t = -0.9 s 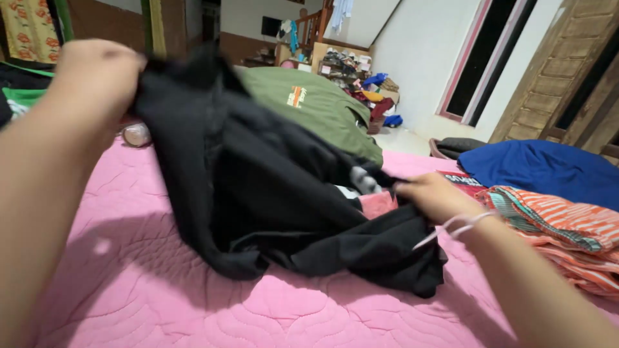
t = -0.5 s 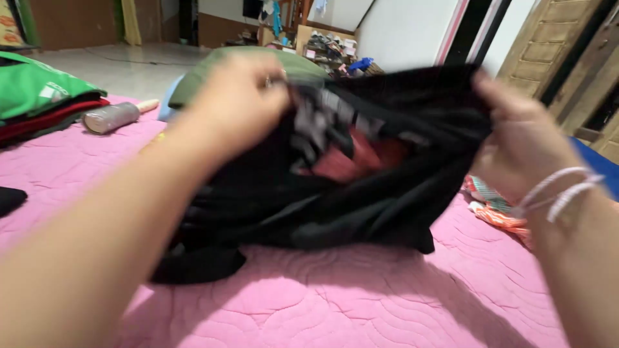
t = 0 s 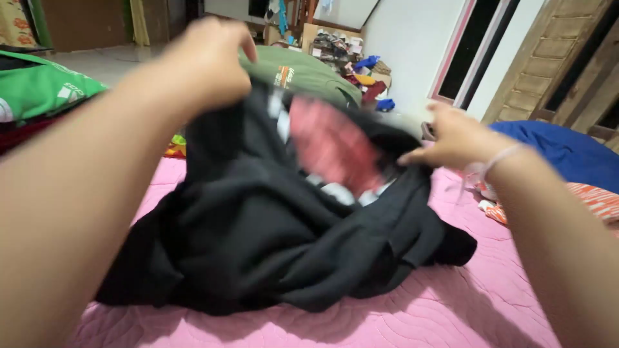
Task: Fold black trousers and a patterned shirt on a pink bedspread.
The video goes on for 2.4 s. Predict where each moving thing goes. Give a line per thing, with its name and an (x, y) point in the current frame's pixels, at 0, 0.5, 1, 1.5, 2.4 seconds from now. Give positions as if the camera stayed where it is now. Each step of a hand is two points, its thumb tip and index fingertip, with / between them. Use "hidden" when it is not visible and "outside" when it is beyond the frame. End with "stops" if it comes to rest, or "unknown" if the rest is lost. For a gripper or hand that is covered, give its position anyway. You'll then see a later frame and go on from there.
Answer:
black garment with red and white print: (290, 217) (288, 250) (335, 210) (310, 250) (327, 229)
left hand: (261, 100)/(277, 77) (319, 246)/(312, 242) (310, 202)/(285, 173) (253, 223)/(268, 199) (328, 164)/(315, 176)
right hand: (409, 145)/(433, 100) (344, 235)/(337, 220) (487, 26)/(461, 45) (365, 158)/(364, 143) (425, 132)/(384, 121)

